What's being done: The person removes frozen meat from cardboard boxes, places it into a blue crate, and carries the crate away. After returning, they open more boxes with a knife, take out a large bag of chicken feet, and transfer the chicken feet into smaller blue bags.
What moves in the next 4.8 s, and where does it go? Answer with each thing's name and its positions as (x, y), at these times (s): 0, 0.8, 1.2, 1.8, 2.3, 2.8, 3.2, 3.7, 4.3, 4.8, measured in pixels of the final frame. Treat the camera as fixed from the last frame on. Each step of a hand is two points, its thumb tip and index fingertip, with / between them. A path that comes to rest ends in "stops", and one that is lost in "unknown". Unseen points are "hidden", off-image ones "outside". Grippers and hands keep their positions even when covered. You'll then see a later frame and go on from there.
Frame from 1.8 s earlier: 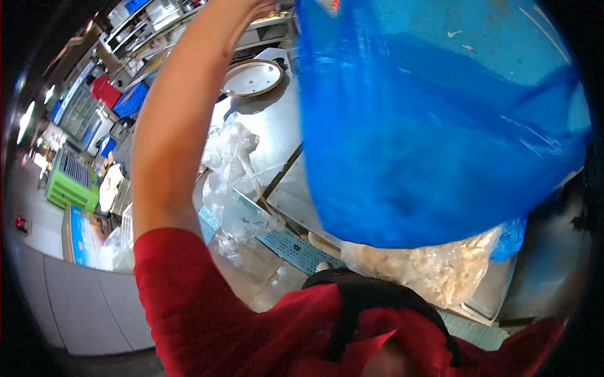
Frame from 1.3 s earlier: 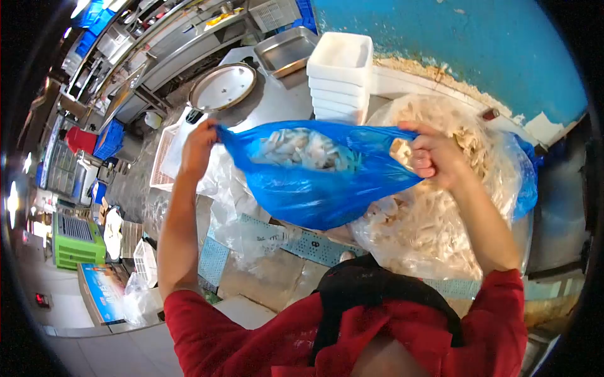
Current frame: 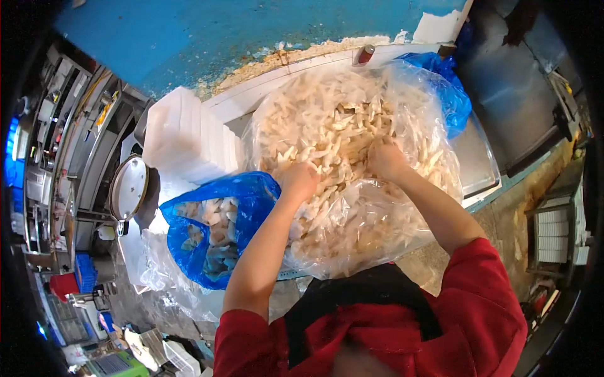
open blue plastic bag: (221, 229) (221, 229) (221, 229) (221, 229) (214, 238) (217, 241) (214, 239) (208, 236) stops
large clear bag of chicken feet: (354, 170) (352, 158) stops
handful of chicken feet: hidden (339, 135) (316, 103) (214, 216) (213, 224) (213, 224) (213, 224) hidden hidden hidden
handful of chicken feet: hidden hidden hidden hidden hidden hidden hidden hidden (335, 100) (345, 133)
left hand: (322, 173)/(312, 171) (326, 118)/(331, 123) (301, 100)/(301, 97) (209, 226)/(200, 216) (158, 239)/(149, 227) (160, 261)/(152, 246) (166, 249)/(159, 234) (326, 135)/(315, 128) (330, 91)/(321, 90) (337, 117)/(327, 113)
right hand: (373, 157)/(372, 145) (339, 133)/(345, 121) (327, 96)/(331, 81) (219, 202)/(214, 194) (243, 212)/(225, 195) (269, 192)/(259, 175) (246, 211)/(245, 198) (358, 127)/(368, 93) (336, 94)/(343, 86) (338, 111)/(336, 113)

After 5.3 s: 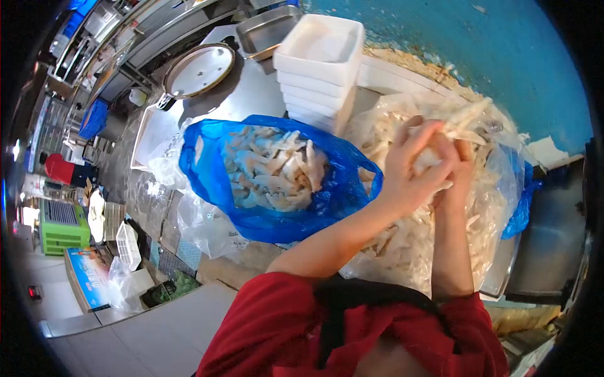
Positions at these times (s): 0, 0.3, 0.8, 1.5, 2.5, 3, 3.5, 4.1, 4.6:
open blue plastic bag: (278, 179) (278, 179) (281, 180) (275, 173) (272, 167) stops
large clear bag of chicken feet: (429, 193) (429, 193) (429, 193) (429, 193) (432, 211) (428, 200) stops
handful of chicken feet: (439, 151) (273, 151) (279, 167) hidden hidden hidden hidden hidden hidden
handful of chicken feet: hidden hidden hidden hidden hidden (399, 231) (413, 213) (427, 195) (395, 134)
left hand: (446, 163)/(439, 128) (285, 167)/(257, 147) (236, 153)/(207, 142) (174, 100)/(201, 84) (388, 278)/(402, 272) (374, 235)/(382, 187) (397, 231)/(412, 182) (445, 171)/(441, 170) (422, 133)/(413, 105)
right hand: (440, 139)/(444, 129) (268, 159)/(268, 144) (305, 162)/(300, 136) (287, 185)/(264, 152) (426, 314)/(439, 314) (426, 265)/(431, 233) (421, 239)/(441, 204) (444, 178)/(438, 172) (419, 125)/(408, 101)

